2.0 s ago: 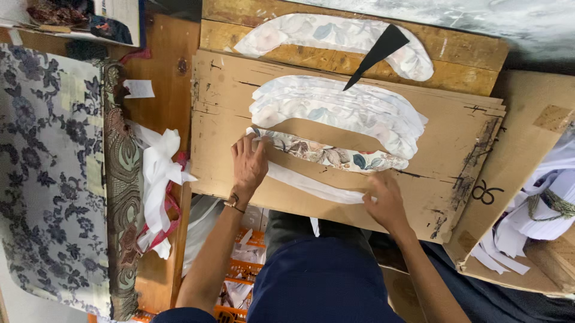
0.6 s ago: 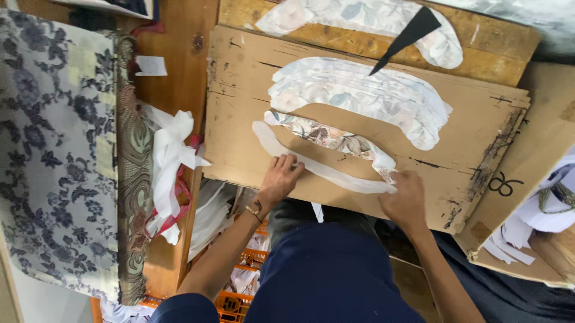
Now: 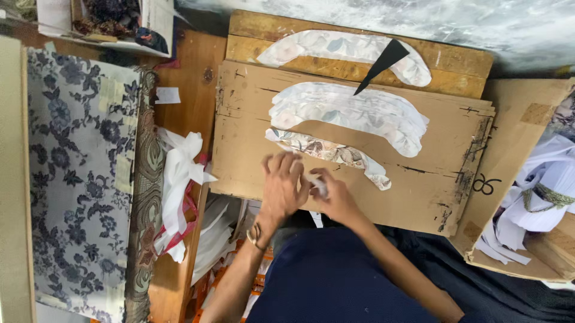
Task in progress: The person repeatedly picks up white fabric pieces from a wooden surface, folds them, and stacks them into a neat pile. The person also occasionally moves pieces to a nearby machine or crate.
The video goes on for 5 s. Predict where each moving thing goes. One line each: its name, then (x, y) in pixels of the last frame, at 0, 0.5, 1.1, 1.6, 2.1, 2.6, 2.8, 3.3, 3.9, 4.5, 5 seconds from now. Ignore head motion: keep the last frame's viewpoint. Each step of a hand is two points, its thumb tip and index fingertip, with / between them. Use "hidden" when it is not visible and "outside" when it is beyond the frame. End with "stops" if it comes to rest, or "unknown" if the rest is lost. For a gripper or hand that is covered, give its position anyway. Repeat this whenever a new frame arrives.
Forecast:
curved floral fabric piece: (331, 152) (331, 152) (331, 152) (331, 152) (331, 152) (331, 152) (331, 152) (319, 138) (320, 151) (325, 153) (337, 156)
curved white interfacing strip: (318, 186) (337, 162) (337, 163) (340, 117) (334, 103) (334, 103) (334, 100) (341, 110) stops
left hand: (301, 178)/(301, 169) (311, 157)/(309, 153) (318, 152)/(313, 150) (298, 110)/(292, 108) (287, 98)/(277, 96) (275, 100)/(272, 91) (271, 94)/(263, 86) (275, 136)/(273, 122) (280, 147)/(284, 133) (291, 149)/(294, 140) (331, 169)/(329, 150)
right hand: (312, 193)/(311, 173) (354, 188)/(346, 183) (360, 169)/(357, 172) (381, 129)/(383, 131) (386, 117)/(389, 111) (388, 122)/(395, 110) (390, 121)/(398, 107) (349, 155)/(357, 140) (360, 157)/(359, 152) (365, 158)/(362, 160) (375, 164)/(367, 154)

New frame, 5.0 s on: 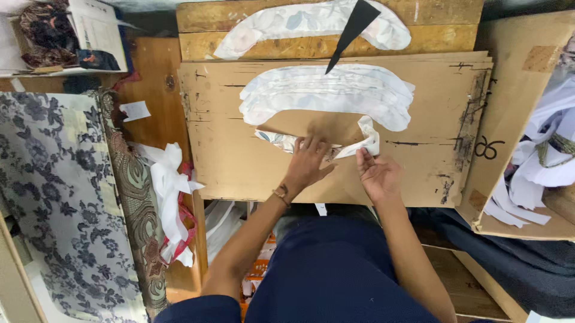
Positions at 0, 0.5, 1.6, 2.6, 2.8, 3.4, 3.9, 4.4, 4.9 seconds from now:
curved floral fabric piece: (334, 153) (353, 160) (324, 207) (319, 204) (321, 202) (327, 189) (327, 156) (328, 144) (325, 138)
left hand: (332, 166)/(328, 146) (328, 184)/(329, 172) (303, 202)/(297, 206) (299, 200)/(279, 214) (295, 199)/(269, 212) (286, 200)/(278, 200) (283, 154)/(269, 155) (273, 153)/(266, 149) (258, 150)/(255, 150)
right hand: (378, 156)/(370, 146) (386, 170)/(388, 170) (339, 212)/(326, 190) (345, 206)/(345, 208) (353, 197)/(361, 206) (360, 184)/(366, 194) (375, 159)/(382, 168) (382, 161)/(392, 156) (389, 156)/(396, 156)

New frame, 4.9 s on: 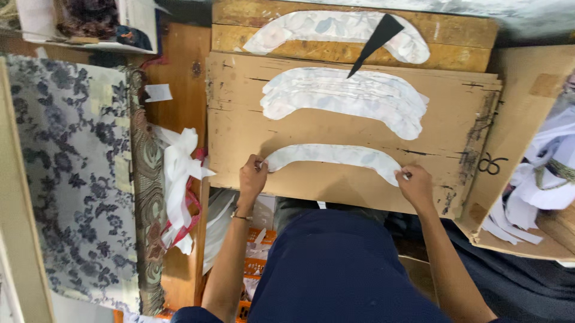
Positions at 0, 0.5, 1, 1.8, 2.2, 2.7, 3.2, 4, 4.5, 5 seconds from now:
curved floral fabric piece: (334, 153) (331, 152) (338, 154) (339, 133) (339, 120) (342, 122) (341, 119) (335, 115) (326, 123) (329, 121)
black triangular fabric piece: (379, 38) (379, 38) (379, 38) (379, 38) (379, 38) (379, 38) (379, 38) (379, 38) (379, 38) (358, 41)
left hand: (266, 162)/(262, 161) (268, 163)/(260, 160) (283, 157)/(270, 153) (281, 130)/(275, 127) (282, 118)/(275, 116) (283, 119)/(277, 115) (282, 118)/(276, 115) (261, 123)/(256, 127) (284, 136)/(270, 127) (273, 152)/(264, 143)
right hand: (395, 172)/(402, 172) (394, 172)/(402, 172) (390, 169)/(401, 164) (401, 150)/(406, 147) (401, 138)/(409, 131) (402, 140)/(410, 133) (401, 136)/(406, 129) (410, 143)/(416, 132) (374, 150)/(378, 146) (349, 66)/(360, 63)

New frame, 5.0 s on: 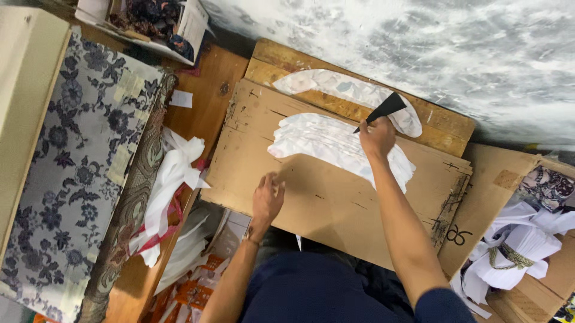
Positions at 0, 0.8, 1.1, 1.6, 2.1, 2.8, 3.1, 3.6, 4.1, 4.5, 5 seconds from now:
black triangular fabric piece: (386, 108) (485, 155) hidden hidden hidden hidden hidden hidden hidden hidden hidden
curved pale floral fabric piece: (352, 89) (352, 89) (352, 89) (352, 89) (359, 106) (353, 104) (352, 101) (357, 117) (401, 196) (354, 190) (377, 207)
left hand: (283, 183)/(276, 174) (298, 188)/(292, 178) (290, 200)/(287, 189) (208, 227)/(203, 226) (208, 202)/(202, 206) (222, 185)/(216, 184) (267, 145)/(255, 132) (350, 113)/(352, 99) (426, 202)/(420, 195) (307, 156)/(306, 155) (313, 181)/(314, 180)
right hand: (362, 122)/(372, 122) (504, 145)/(510, 144) (485, 166)/(496, 162) (307, 188)/(309, 181) (310, 93)/(312, 89) (308, 96)/(306, 94) (307, 97)/(306, 93) (369, 116)/(371, 91) (390, 234)/(385, 199) (388, 232)/(383, 222) (426, 228)/(419, 224)

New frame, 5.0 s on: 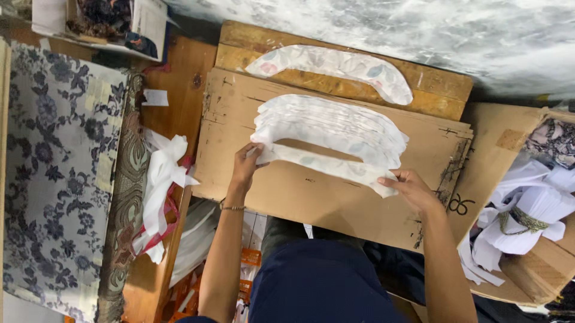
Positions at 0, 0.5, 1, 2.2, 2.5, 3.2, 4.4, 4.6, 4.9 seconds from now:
curved pale floral fabric piece: (325, 164) (331, 152) (330, 151) (287, 156) stops
curved white interfacing strip: hidden hidden hidden (158, 225) (187, 212) (215, 214) (246, 192) (250, 173) (284, 159)
left hand: (261, 147)/(265, 146) (273, 140)/(276, 138) (269, 148)/(265, 145) (195, 215)/(190, 215) (220, 233)/(214, 231) (214, 199)/(207, 199) (236, 162)/(248, 156) (224, 144)/(231, 134) (219, 137)/(227, 135)
right hand: (381, 182)/(376, 180) (383, 170)/(384, 165) (386, 181)/(393, 173) (228, 187)/(226, 201) (218, 198)/(216, 211) (212, 214)/(212, 221) (246, 215)/(245, 222) (272, 211)/(273, 217) (323, 188)/(326, 194)

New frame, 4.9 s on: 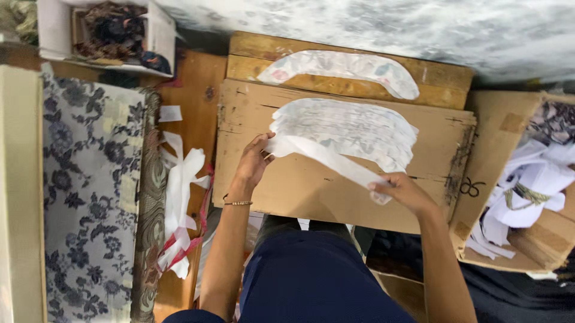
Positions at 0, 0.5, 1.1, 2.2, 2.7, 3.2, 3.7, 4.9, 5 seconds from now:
curved white interfacing strip: (331, 159) (350, 183) (350, 183) (346, 148) (347, 151) (345, 150) (338, 148) (341, 154) (342, 154)
left hand: (265, 139)/(271, 137) (346, 184)/(355, 159) (315, 184)/(310, 183) (310, 140)/(307, 137) (308, 141)/(305, 137) (306, 145)/(294, 137) (276, 149)/(273, 144) (284, 151)/(274, 145) (294, 154)/(283, 146)
right hand: (372, 186)/(372, 192) (356, 196)/(357, 201) (385, 191)/(384, 197) (385, 160)/(386, 164) (388, 163)/(389, 160) (389, 165)/(393, 162) (390, 164)/(395, 161) (399, 174)/(407, 168) (389, 172)/(399, 164)

